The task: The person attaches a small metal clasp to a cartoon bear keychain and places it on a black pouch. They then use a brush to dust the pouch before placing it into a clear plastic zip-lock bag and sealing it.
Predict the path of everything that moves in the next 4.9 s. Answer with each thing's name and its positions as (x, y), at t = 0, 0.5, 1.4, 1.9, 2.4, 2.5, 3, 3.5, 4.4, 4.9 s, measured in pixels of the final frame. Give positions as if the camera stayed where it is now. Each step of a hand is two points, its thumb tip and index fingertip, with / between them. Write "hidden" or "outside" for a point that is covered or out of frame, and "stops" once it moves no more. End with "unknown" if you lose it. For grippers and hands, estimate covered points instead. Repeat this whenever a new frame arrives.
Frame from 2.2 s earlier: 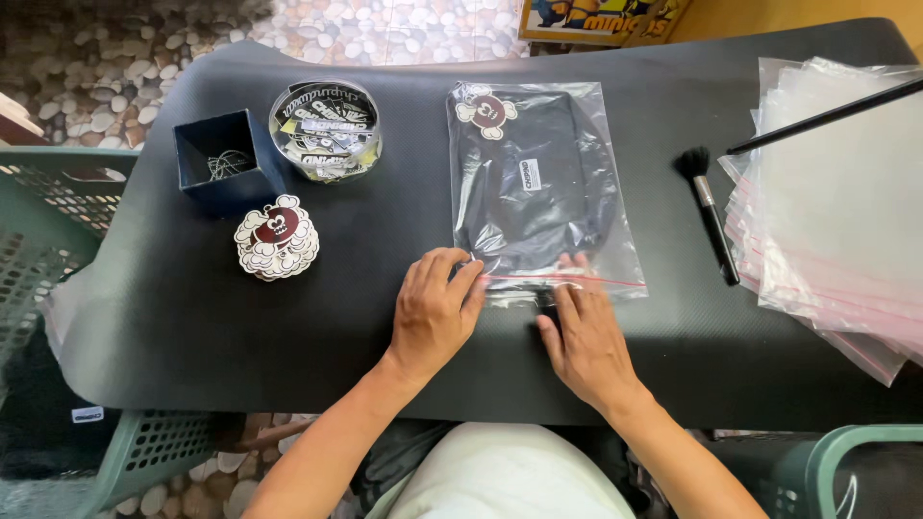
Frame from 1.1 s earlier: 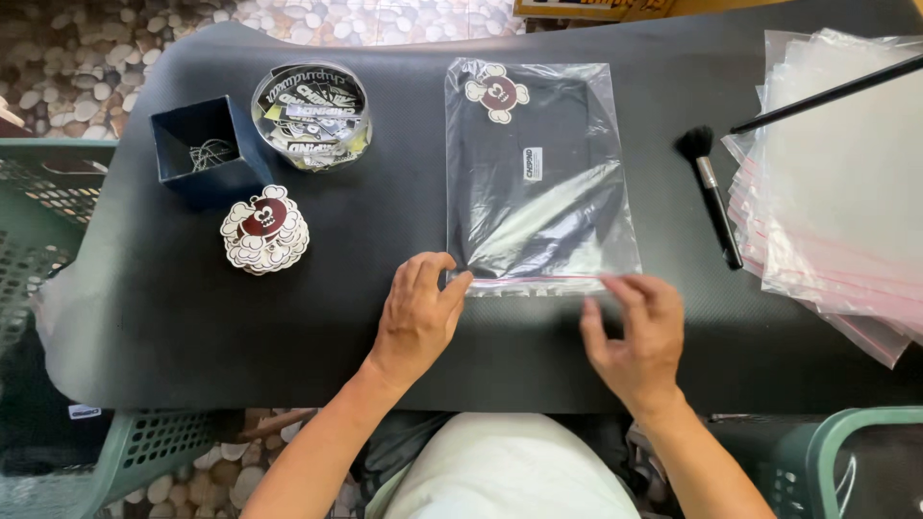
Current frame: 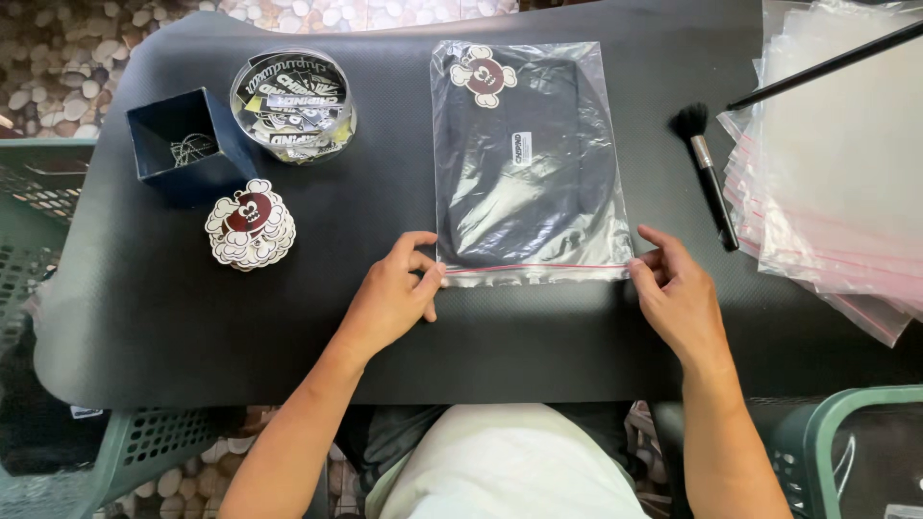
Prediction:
left hand: (440, 268)/(434, 239) (434, 272)/(430, 231) (579, 279)/(583, 277) (581, 278)/(575, 285) (582, 285)/(580, 284) (581, 289)/(581, 285) (576, 290)/(582, 284) (578, 291)/(581, 283) (591, 301)/(585, 281) (566, 316)/(561, 282)
right hand: (636, 265)/(641, 231) (638, 268)/(640, 235) (635, 272)/(636, 257) (633, 271)/(633, 263) (626, 270)/(631, 259) (624, 270)/(630, 256) (624, 273)/(629, 244) (620, 271)/(638, 230) (606, 275)/(640, 224) (622, 279)/(638, 248)

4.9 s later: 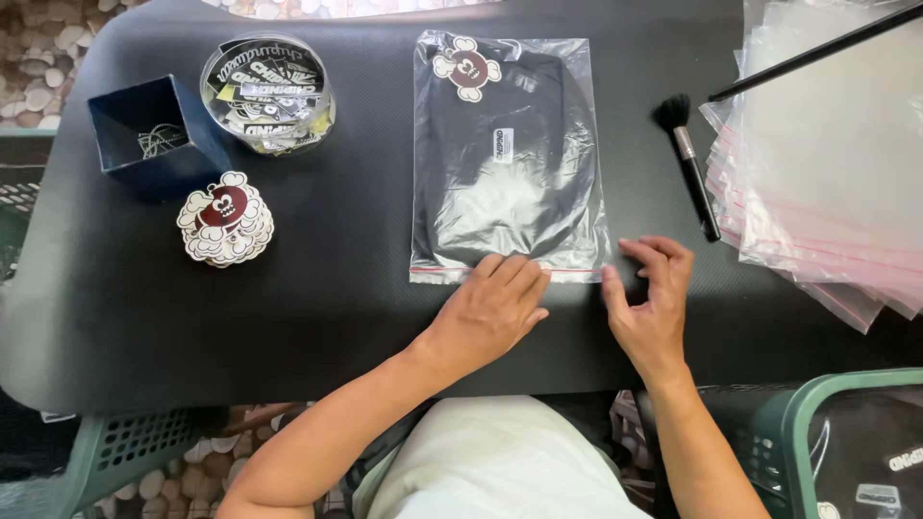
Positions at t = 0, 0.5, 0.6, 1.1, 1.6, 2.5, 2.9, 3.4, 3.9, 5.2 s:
left hand: (548, 310)/(543, 276) (502, 283)/(505, 267) (502, 278)/(504, 269) (503, 272)/(495, 272) (529, 270)/(524, 269) (493, 266)/(493, 269) (434, 265)/(437, 265) (412, 276)/(417, 275) (407, 266)/(410, 270) (427, 271)/(424, 272)
right hand: (604, 271)/(619, 240) (570, 279)/(571, 269) (574, 274)/(574, 269) (569, 281)/(566, 264) (576, 268)/(572, 264) (598, 266)/(593, 264) (596, 267)/(595, 268) (597, 267)/(592, 271) (596, 263)/(593, 267) (579, 272)/(587, 253)

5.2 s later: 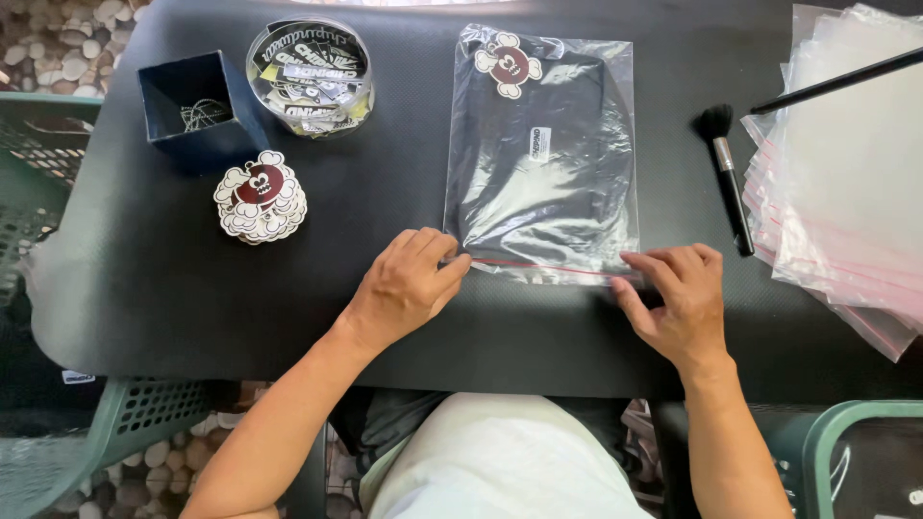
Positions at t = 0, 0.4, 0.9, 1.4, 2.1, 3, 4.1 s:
clear zip-lock bag with tagged black pouch: (542, 154) (534, 151) (521, 151) (522, 154) (531, 151) (549, 152) (547, 154)
rectangular CHIPIND logo sticker: hidden hidden hidden (314, 71) (341, 21) hidden (567, 213)
left hand: (461, 263)/(458, 263) (465, 264)/(455, 266) (454, 265)/(447, 270) (457, 269)/(448, 271) (485, 274)/(470, 275) (500, 249)/(491, 259) (465, 233)/(447, 206)
right hand: (613, 275)/(622, 257) (468, 158)/(474, 151) (349, 79)/(349, 86) (332, 74)/(331, 77) (356, 47)/(359, 50) (537, 273)/(547, 235) (639, 270)/(658, 245)

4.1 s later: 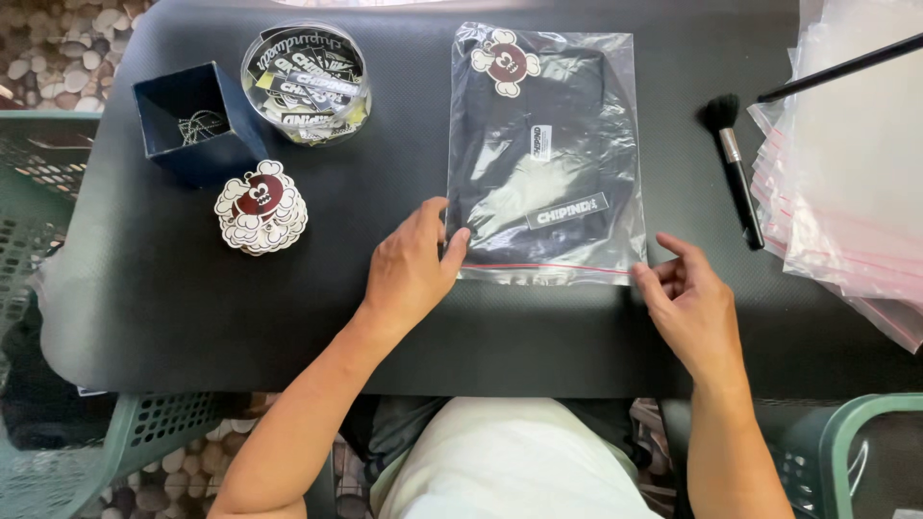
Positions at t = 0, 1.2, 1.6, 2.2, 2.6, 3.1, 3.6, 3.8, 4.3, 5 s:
clear zip-lock bag with tagged black pouch: (544, 153) (554, 195) (546, 256) (529, 253) (529, 253) (522, 247) (525, 252) (526, 256) (521, 259) (527, 249)
rectangular CHIPIND logo sticker: (567, 211) (624, 182) (526, 167) (514, 179) (517, 180) (502, 176) (502, 186) (496, 193) (496, 194) (498, 185)
left hand: (463, 236)/(444, 209) (453, 171)/(424, 122) (505, 328)/(510, 281) (520, 107)/(509, 98) (517, 100)/(499, 113) (537, 112)/(528, 112) (571, 118)/(565, 121) (564, 118)/(560, 120) (562, 119)/(549, 124) (565, 103)/(554, 108)
right hand: (642, 267)/(661, 240) (698, 114)/(696, 99) (480, 96)/(473, 74) (598, 87)/(607, 104) (605, 97)/(624, 124) (588, 116)/(590, 122) (598, 106)/(603, 126) (606, 106)/(609, 126) (613, 124)/(605, 117) (618, 105)/(614, 93)

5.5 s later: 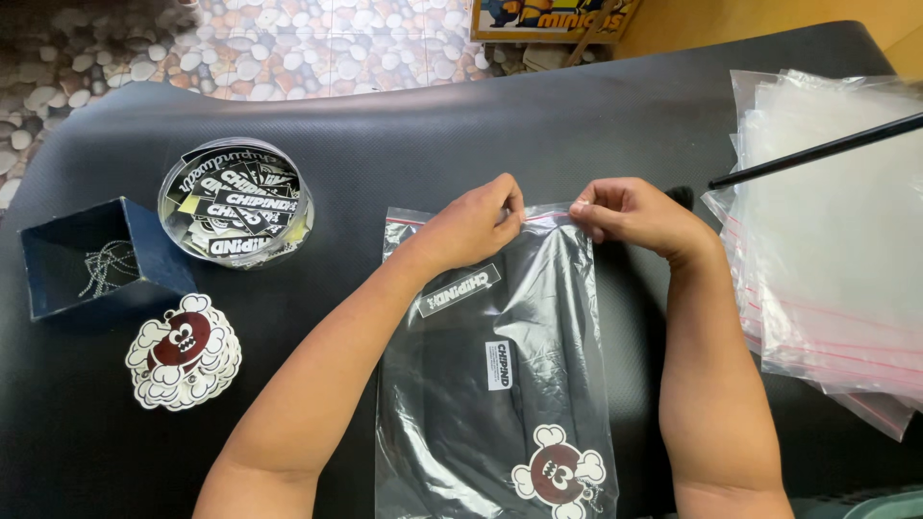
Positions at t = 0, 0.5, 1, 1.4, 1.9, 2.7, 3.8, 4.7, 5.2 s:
left hand: (520, 216)/(514, 216) (515, 213)/(522, 203) (531, 204)/(531, 206) (531, 204)/(532, 207) (529, 206)/(530, 209) (524, 207)/(521, 211) (507, 202)/(503, 210) stops
right hand: (571, 209)/(575, 221) (574, 210)/(578, 222) (573, 200)/(573, 209) (571, 197)/(569, 203) (556, 211)/(555, 213) (564, 202)/(562, 206) (551, 209)/(546, 211) (541, 207)/(537, 208) (546, 204)/(542, 204)

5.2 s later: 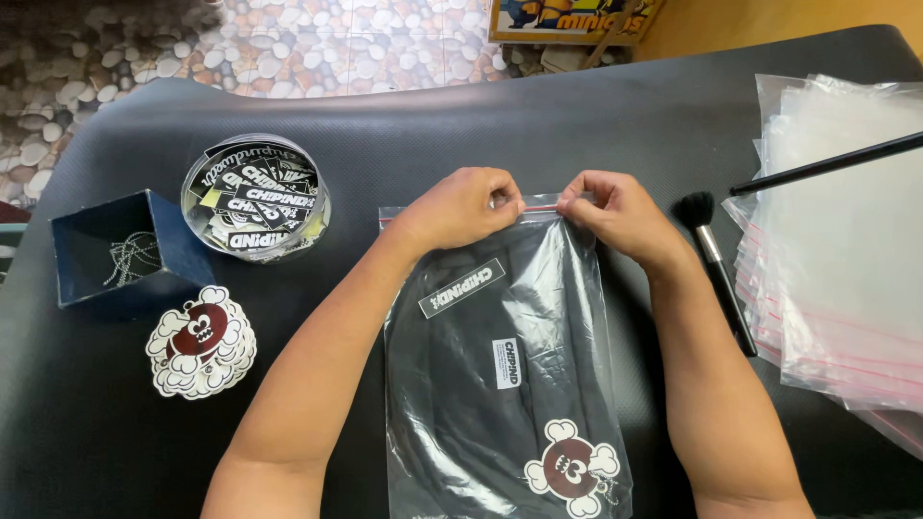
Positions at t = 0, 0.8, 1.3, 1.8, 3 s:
left hand: (521, 209)/(515, 212) (515, 211)/(508, 212) (517, 213)/(514, 213) (502, 211)/(497, 215) (513, 214)/(495, 213)
right hand: (563, 207)/(558, 207) (549, 213)/(548, 211) stops

